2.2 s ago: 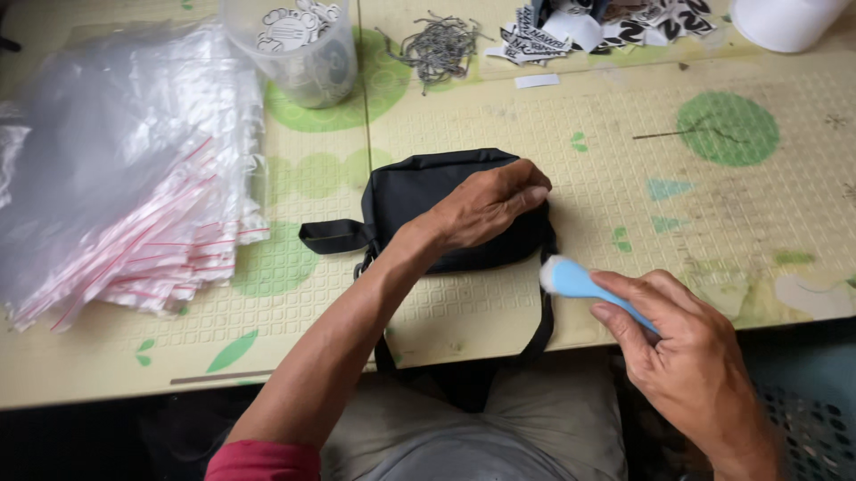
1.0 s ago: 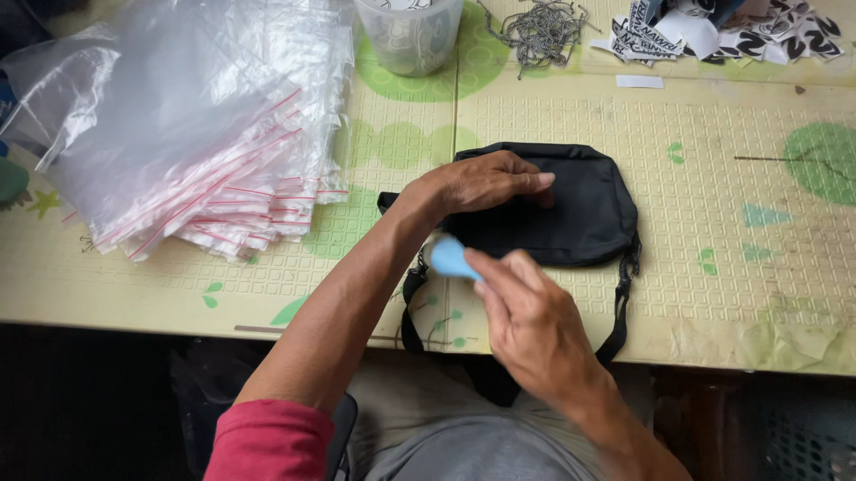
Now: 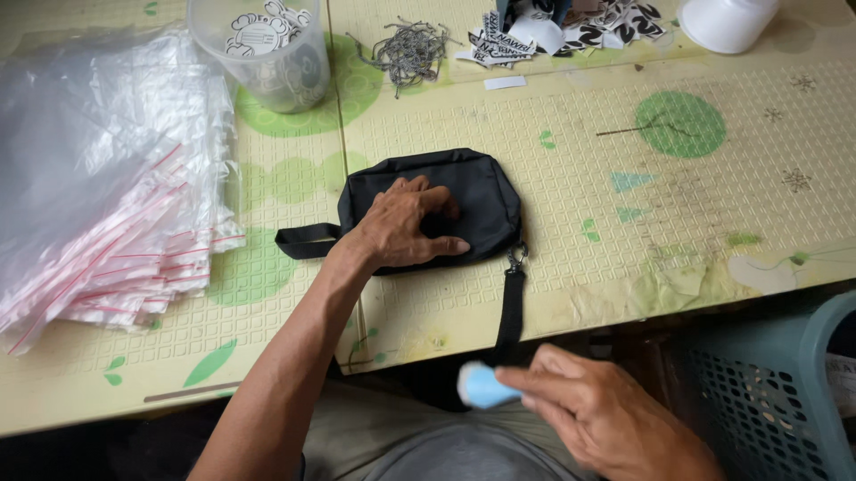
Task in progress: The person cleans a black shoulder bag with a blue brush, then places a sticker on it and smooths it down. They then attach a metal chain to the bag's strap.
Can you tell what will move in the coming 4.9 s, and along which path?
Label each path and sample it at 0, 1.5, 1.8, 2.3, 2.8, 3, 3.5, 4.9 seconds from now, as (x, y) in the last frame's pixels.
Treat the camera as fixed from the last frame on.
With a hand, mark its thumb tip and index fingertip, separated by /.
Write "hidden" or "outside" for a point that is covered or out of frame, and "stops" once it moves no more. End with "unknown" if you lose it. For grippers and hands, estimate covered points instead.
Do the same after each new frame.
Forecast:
blue brush: (492, 387) (505, 254) (407, 262) (633, 271) (366, 195) (332, 217) (370, 161) (544, 144)
left hand: (463, 246)/(448, 219) (443, 203)/(425, 198) (440, 199)/(425, 196) (454, 237)/(434, 227) (444, 282)/(433, 245) (428, 281)/(419, 268) (423, 274)/(428, 248) (510, 164)/(499, 161)
right hand: (525, 397)/(494, 373) (513, 277)/(509, 248) (424, 282)/(420, 252) (642, 286)/(639, 254) (394, 215)/(366, 197) (357, 215)/(330, 202) (396, 175)/(375, 152) (560, 164)/(547, 140)

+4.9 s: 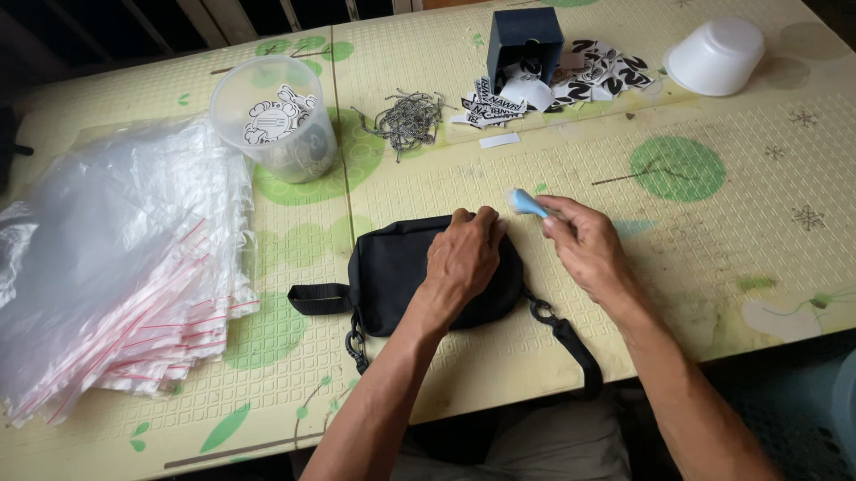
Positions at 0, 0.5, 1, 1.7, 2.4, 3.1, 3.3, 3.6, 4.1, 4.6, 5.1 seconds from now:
black shoulder bag: (435, 274) (433, 272) (431, 277) (407, 253) (400, 289) (421, 286) (423, 283) (425, 280) (423, 281) (423, 283) (431, 283)
blue brush: (534, 206) (486, 215) (570, 246) (558, 253) (529, 274) (577, 236) (559, 217) (525, 207) (498, 240) (452, 211) (489, 261)
left hand: (502, 227)/(493, 223) (484, 235)/(461, 227) (524, 255)/(491, 241) (354, 261)/(318, 245) (330, 306)/(308, 298) (389, 281)/(372, 258) (480, 239)/(479, 222) (482, 232)/(477, 229) (460, 244)/(451, 237) (463, 241)/(451, 230) (382, 274)/(367, 253)
right hand: (551, 224)/(536, 202) (505, 230)/(486, 215) (591, 260)/(577, 234) (550, 255)/(538, 245) (515, 269)/(507, 267) (560, 252)/(584, 267) (561, 233)/(563, 238) (543, 220)/(532, 210) (522, 245)/(498, 238) (472, 220)/(454, 212) (508, 274)/(491, 262)

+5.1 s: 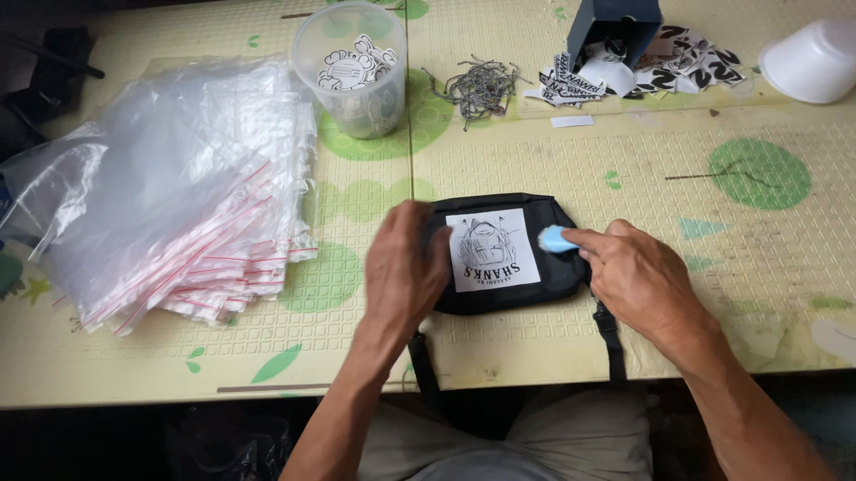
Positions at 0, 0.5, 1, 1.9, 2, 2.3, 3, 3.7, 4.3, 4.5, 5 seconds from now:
blue brush: (560, 240) (447, 297) (447, 298) (586, 334) (564, 281) (542, 307) (486, 285) (466, 204) (602, 275) (590, 268) (527, 292)
left hand: (454, 238)/(439, 215) (422, 300)/(397, 272) (437, 310)/(421, 274) (451, 309)/(421, 275) (452, 309)/(422, 275) (451, 309)/(423, 275) (449, 309)/(421, 274) (448, 312)/(418, 273) (448, 312)/(418, 271) (430, 316)/(423, 267) (424, 299)/(422, 279)
right hand: (581, 255)/(561, 242) (463, 274)/(438, 281) (479, 286)/(450, 281) (599, 298)/(564, 306) (591, 274)/(559, 273) (563, 281)/(533, 281) (516, 272)/(491, 268) (477, 225)/(460, 212) (627, 290)/(598, 271) (611, 295)/(594, 258) (554, 333)/(531, 291)

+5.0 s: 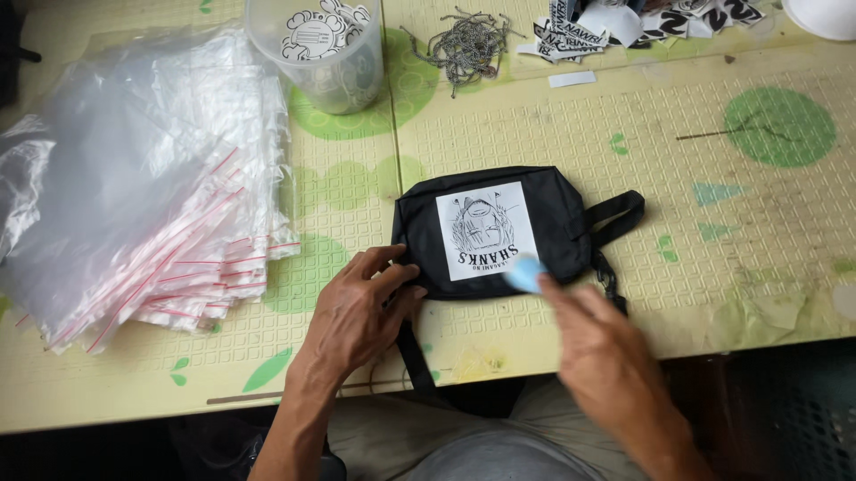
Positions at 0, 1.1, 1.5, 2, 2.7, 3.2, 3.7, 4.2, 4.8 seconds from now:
blue brush: (530, 277) (743, 283) (476, 302) (656, 292) (641, 275) (604, 258) (572, 202) (599, 237) (626, 215)
left hand: (418, 292)/(414, 270) (416, 272)/(418, 265) (417, 270)/(419, 264) (417, 269)/(419, 260) (560, 206)/(553, 205) (546, 229)/(565, 226) (547, 224)/(547, 220) (556, 222)/(552, 216) (562, 233)/(548, 199)
right hand: (560, 320)/(534, 276) (735, 311)/(743, 271) (505, 337)/(487, 298) (662, 321)/(655, 283) (655, 298)/(647, 262) (624, 290)/(610, 254) (599, 251)/(584, 219) (625, 265)/(604, 231) (648, 240)/(631, 212)

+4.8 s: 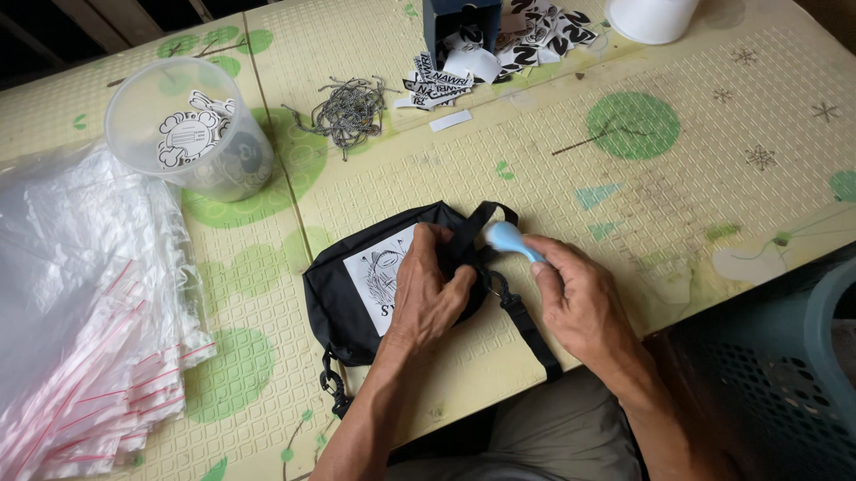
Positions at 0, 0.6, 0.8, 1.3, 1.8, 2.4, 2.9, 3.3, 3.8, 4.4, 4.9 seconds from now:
blue brush: (516, 243) (517, 253) (584, 263) (556, 183) (537, 204) (557, 202) (547, 208) (583, 203) (489, 260) (525, 306) (530, 353)
left hand: (465, 272)/(448, 242) (453, 272)/(449, 247) (464, 272)/(452, 244) (481, 274)/(472, 253) (489, 274)/(482, 251) (502, 277)/(497, 257) (499, 278)/(497, 258) (500, 278)/(495, 254) (467, 273)/(463, 245) (453, 278)/(470, 254) (478, 303)/(488, 268)
right hand: (540, 262)/(520, 239) (550, 288)/(521, 267) (596, 290)/(587, 253) (561, 211)/(566, 213) (541, 223)/(555, 230) (571, 230)/(565, 200) (568, 247)/(556, 212) (597, 239)/(587, 204) (522, 280)/(492, 254) (552, 311)/(523, 287) (564, 373)/(535, 337)

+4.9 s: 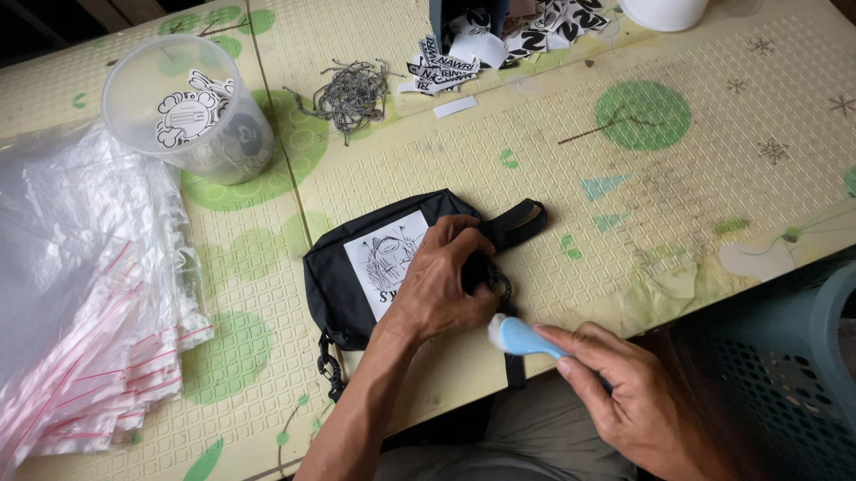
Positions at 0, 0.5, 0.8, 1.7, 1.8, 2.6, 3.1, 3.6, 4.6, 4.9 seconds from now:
blue brush: (530, 342) (575, 302) (565, 292) (546, 308) (585, 280) (526, 273) (549, 236) (546, 270) (580, 333) (441, 348)
left hand: (478, 291)/(489, 256) (492, 273)/(485, 250) (495, 237)/(477, 246) (475, 221)/(450, 251) (488, 228)/(463, 250) (495, 244)/(490, 252) (501, 277)/(489, 241) (496, 277)/(491, 230) (486, 301)/(480, 237) (388, 352)/(334, 305)
right hand: (563, 363)/(535, 326) (598, 326)/(580, 294) (585, 312)/(567, 282) (566, 310)/(540, 289) (610, 298)/(585, 265) (565, 298)/(538, 269) (585, 257)/(565, 227) (582, 299)/(551, 262) (619, 358)/(580, 312) (482, 370)/(448, 339)

